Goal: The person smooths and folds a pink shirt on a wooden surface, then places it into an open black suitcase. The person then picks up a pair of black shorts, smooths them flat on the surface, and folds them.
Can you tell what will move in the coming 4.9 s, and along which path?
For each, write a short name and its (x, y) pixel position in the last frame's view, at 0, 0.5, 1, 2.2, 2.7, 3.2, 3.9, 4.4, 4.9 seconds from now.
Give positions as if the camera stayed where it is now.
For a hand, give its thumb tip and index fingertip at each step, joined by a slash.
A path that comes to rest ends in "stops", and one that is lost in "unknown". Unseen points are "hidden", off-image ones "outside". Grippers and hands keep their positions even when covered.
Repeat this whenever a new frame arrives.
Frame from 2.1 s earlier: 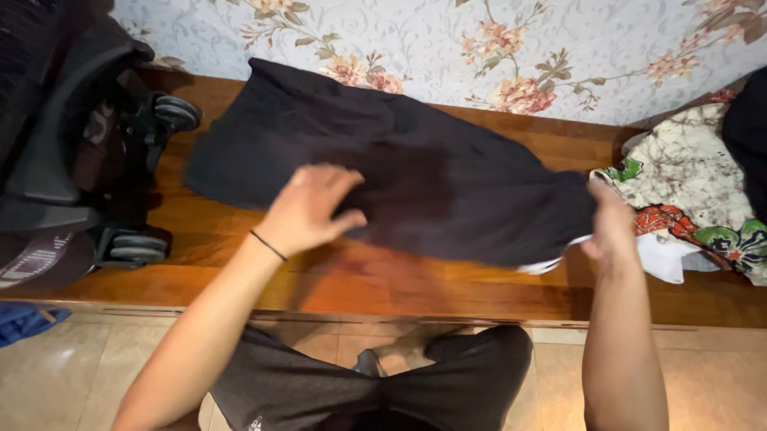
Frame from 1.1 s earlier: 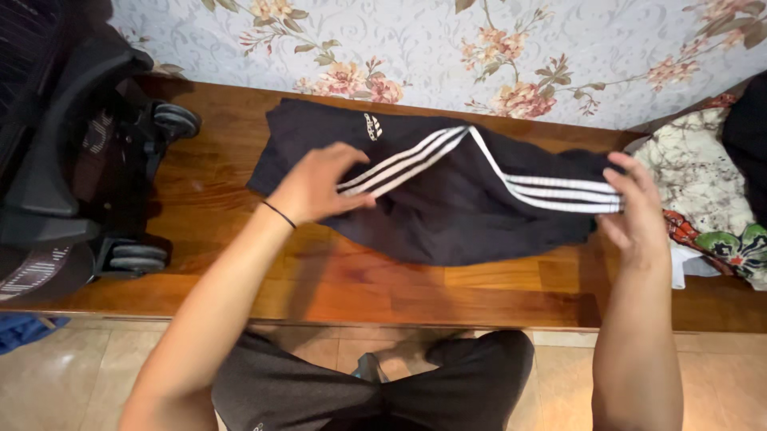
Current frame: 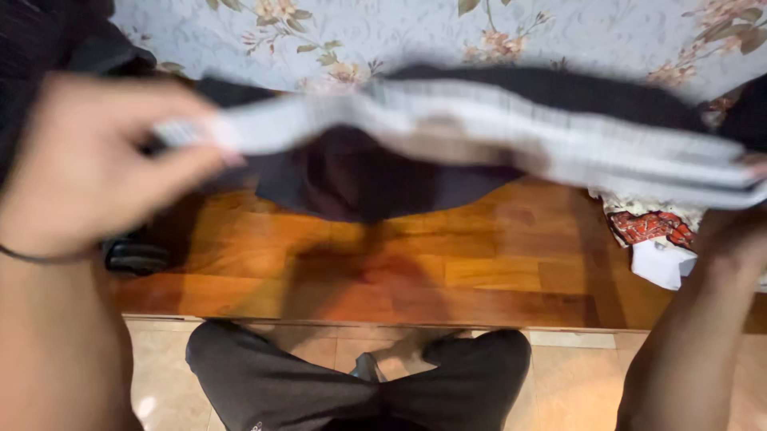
black shorts with white stripes: (437, 138) (433, 208) (416, 220) (421, 226) (434, 213) (413, 220) (424, 225) stops
left hand: (215, 157)/(212, 140) (355, 206)/(348, 180) (339, 245)/(331, 186) (352, 180)/(322, 147) (380, 179)/(374, 162) (356, 242)/(354, 234) (372, 229)/(375, 180) (349, 243)/(344, 223) (305, 266)/(305, 252)
right hand: (679, 186)/(663, 182) (592, 191)/(613, 180) (501, 213)/(514, 195) (494, 197)/(514, 158) (493, 167)/(527, 136) (558, 192)/(594, 175) (583, 199)/(597, 194) (610, 185)/(607, 179) (612, 186)/(609, 179)

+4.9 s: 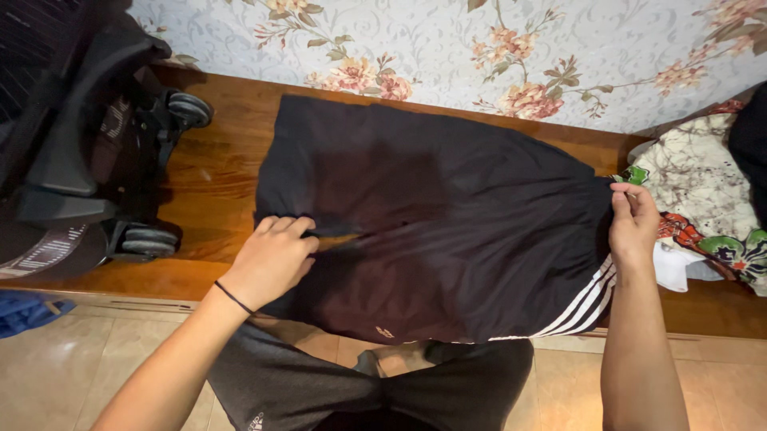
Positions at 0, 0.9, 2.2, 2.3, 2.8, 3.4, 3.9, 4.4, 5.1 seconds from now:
black shorts with white stripes: (437, 225) (434, 234) (423, 167) (424, 167) (404, 178) (403, 173) (402, 178) (404, 181) (433, 201)
left hand: (309, 265)/(310, 250) (184, 148)/(186, 140) (385, 156)/(370, 121) (381, 159)/(367, 123) (407, 176)/(393, 134) (409, 179)/(406, 138) (437, 231)/(435, 184) (395, 172)/(377, 134) (286, 110)/(273, 107)
right hand: (617, 195)/(615, 188) (698, 233)/(694, 205) (433, 171)/(453, 134) (440, 173)/(458, 137) (415, 187)/(430, 149) (429, 178)/(436, 147) (443, 169)/(461, 138) (445, 170)/(463, 141) (488, 176)/(487, 153)

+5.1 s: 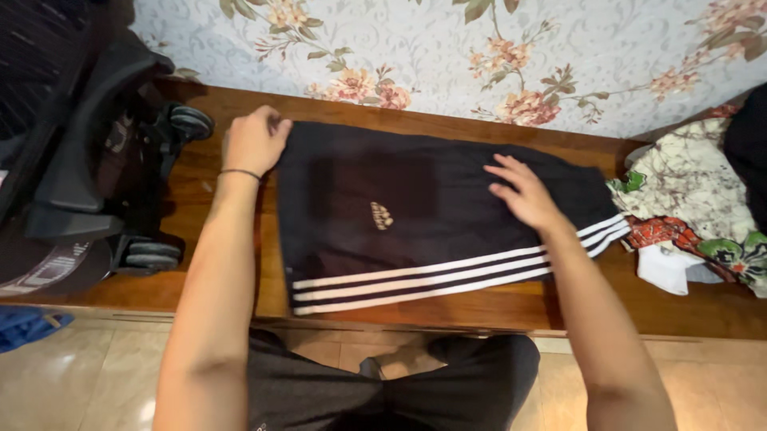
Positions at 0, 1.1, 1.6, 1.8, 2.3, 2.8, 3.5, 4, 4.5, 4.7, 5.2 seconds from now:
black shorts with white stripes: (437, 213) (467, 222) (471, 222) (461, 216) (458, 217) (459, 207) (456, 196) (458, 198) (460, 201) (460, 200) (461, 193)
left hand: (293, 130)/(281, 129) (340, 143)/(333, 132) (342, 138)/(342, 128) (294, 126)/(289, 116) (315, 156)/(293, 123) (321, 155)/(305, 122) (308, 150)/(315, 129) (399, 200)/(394, 161) (379, 230)/(374, 162) (362, 229)/(361, 157) (407, 215)/(392, 168)
right hand: (491, 187)/(488, 165) (427, 168)/(432, 146) (416, 168)/(419, 161) (406, 176)/(407, 172) (403, 206)/(402, 178) (400, 214)/(410, 165) (396, 196)/(410, 155) (407, 190)/(416, 158) (403, 196)/(419, 159) (408, 190)/(420, 157) (415, 183)/(423, 155)

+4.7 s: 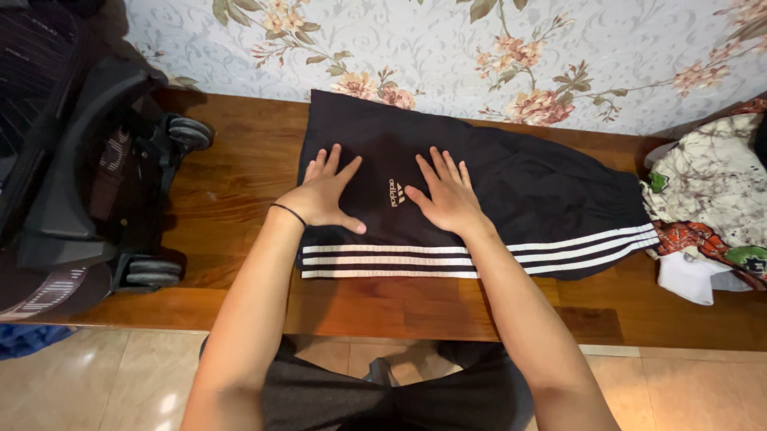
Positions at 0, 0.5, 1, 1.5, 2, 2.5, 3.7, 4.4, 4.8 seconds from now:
black shorts with white stripes: (461, 199) (463, 191) (435, 184) (421, 183) (425, 209) (432, 222) (429, 222) (445, 219) (449, 220)
left hand: (362, 232)/(359, 157) (406, 216)/(391, 168) (362, 173)/(337, 139) (394, 186)/(383, 151) (377, 196)/(355, 156) (405, 163)/(385, 130) (415, 182)/(394, 151) (313, 150)/(286, 125) (296, 134)/(284, 125)
right hand: (408, 190)/(420, 155) (415, 182)/(423, 153) (467, 162)/(500, 131) (414, 179)/(433, 144) (424, 203)/(439, 166) (433, 179)/(445, 146) (439, 176)/(452, 146) (449, 175)/(461, 144) (460, 183)/(467, 150)

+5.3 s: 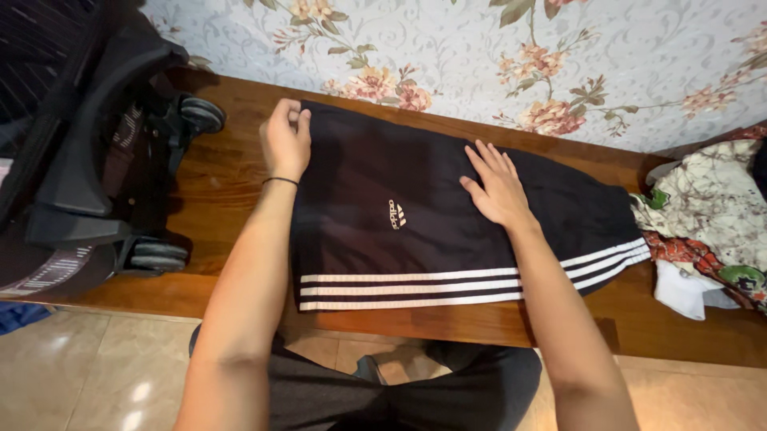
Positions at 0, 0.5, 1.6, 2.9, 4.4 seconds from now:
left hand: (307, 111)/(298, 111) (313, 124)/(302, 125) (321, 136)/(311, 123) (306, 121)/(298, 95) (344, 152)/(340, 139)
right hand: (466, 179)/(470, 147) (486, 177)/(482, 149) (473, 173)/(466, 169) (474, 179)/(463, 170) (463, 180)/(459, 172)

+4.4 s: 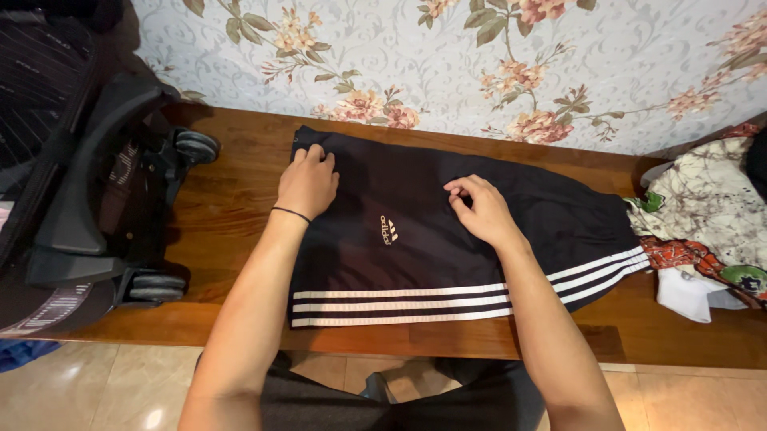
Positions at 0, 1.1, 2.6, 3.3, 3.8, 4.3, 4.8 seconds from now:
black shorts with white stripes: (455, 233) (457, 236) (433, 221) (428, 222) (444, 243) (458, 249) (462, 253)
left hand: (337, 175)/(332, 163) (331, 168)/(330, 161) (352, 163)/(329, 136) (336, 168)/(308, 138) (302, 149)/(295, 141) (306, 153)/(304, 148) (300, 164)/(306, 154)
right hand: (454, 198)/(450, 190) (454, 200)/(449, 190) (448, 193)/(466, 166) (445, 197)/(465, 168) (454, 188)/(483, 168) (454, 192)/(467, 159) (471, 176)/(474, 172)

